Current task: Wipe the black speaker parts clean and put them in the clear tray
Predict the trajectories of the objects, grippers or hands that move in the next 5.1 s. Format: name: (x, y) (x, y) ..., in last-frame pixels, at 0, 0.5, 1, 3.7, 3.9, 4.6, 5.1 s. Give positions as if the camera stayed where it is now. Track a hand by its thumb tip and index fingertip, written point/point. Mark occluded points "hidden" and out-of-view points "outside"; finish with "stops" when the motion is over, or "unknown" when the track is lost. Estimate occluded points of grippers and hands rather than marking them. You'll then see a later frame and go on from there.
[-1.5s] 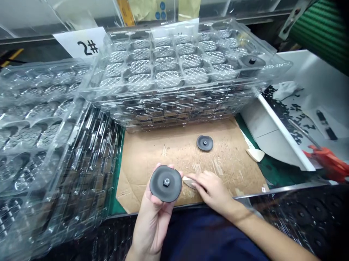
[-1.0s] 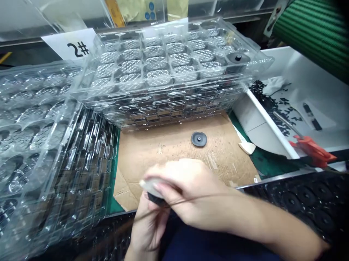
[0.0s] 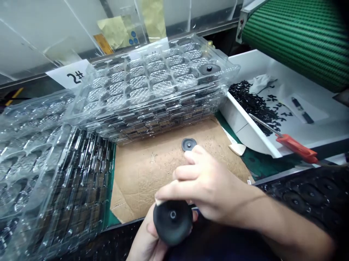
black oval speaker part: (155, 203) (164, 201) (159, 186) (162, 207) (146, 204) (145, 198) (145, 194)
cream wedge-shaped sponge: (160, 201) (183, 182) (175, 169) (151, 195) (183, 176) (130, 194) (155, 180)
right hand: (165, 213)/(152, 214) (191, 179)/(183, 175) (177, 174)/(168, 166) (170, 189)/(147, 193) (188, 176)/(178, 173) (141, 207)/(126, 200) (172, 177)/(155, 174)

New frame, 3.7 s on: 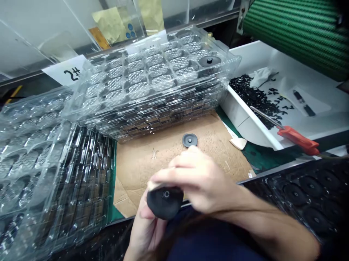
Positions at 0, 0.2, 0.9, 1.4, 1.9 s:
black oval speaker part: (165, 199) (149, 196) (148, 191) (148, 188) (139, 188)
cream wedge-shaped sponge: (154, 186) (185, 170) (133, 186) (157, 173) (169, 172)
left hand: (151, 201)/(159, 177) (140, 199)/(141, 175) unknown
right hand: (174, 180)/(151, 185) (190, 170)/(180, 167) (145, 198)/(130, 192) (174, 170)/(157, 167) (175, 170)/(164, 167)

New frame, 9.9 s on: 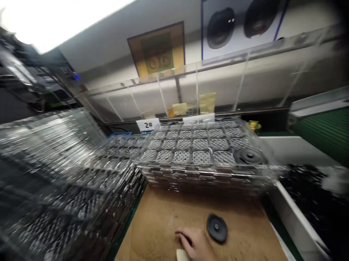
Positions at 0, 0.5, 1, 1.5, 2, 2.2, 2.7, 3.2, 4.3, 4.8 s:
cream wedge-shaped sponge: (182, 255) (184, 257) (186, 260) (186, 260) (186, 260) (186, 260) (182, 244) outside hidden outside
black oval speaker part: hidden outside outside outside outside outside (131, 246) outside hidden outside
right hand: (182, 234)/(173, 233) outside/(243, 245) outside outside outside outside (182, 255)/(180, 241) outside/(153, 250) outside outside/(190, 258)

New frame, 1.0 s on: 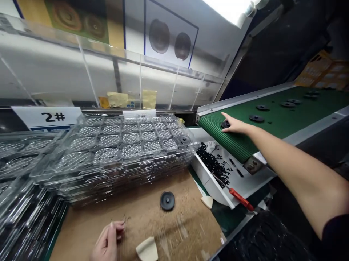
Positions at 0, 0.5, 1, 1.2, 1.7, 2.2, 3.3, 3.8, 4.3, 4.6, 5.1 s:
cream wedge-shaped sponge: (147, 249) (147, 249) (147, 249) (147, 249) (143, 241) outside hidden (165, 246) outside (171, 245) outside
black oval speaker part: (225, 125) (215, 249) outside outside outside outside hidden outside outside outside outside
right hand: (220, 124)/(219, 115) outside/(194, 251) outside outside (145, 249)/(139, 241) outside outside (167, 243)/(157, 239) outside (173, 250)/(164, 236) outside

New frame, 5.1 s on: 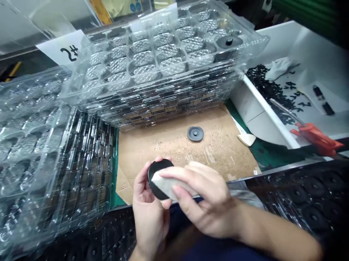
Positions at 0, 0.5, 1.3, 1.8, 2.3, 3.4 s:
cream wedge-shaped sponge: (168, 185) (172, 173) (189, 171) (156, 178) (161, 184) (165, 169)
black oval speaker part: (162, 179) (169, 182) (164, 177) (161, 184) (168, 187) (171, 191)
left hand: (174, 191)/(148, 165) (174, 186)/(156, 160) (153, 186)/(158, 159) (159, 184)/(158, 164) (162, 191)/(170, 165) (159, 183)/(166, 164)
right hand: (183, 188)/(168, 176) (196, 177)/(181, 164) (194, 170)/(186, 166) (164, 190)/(146, 176) (181, 191)/(161, 190) (191, 180)/(172, 169)

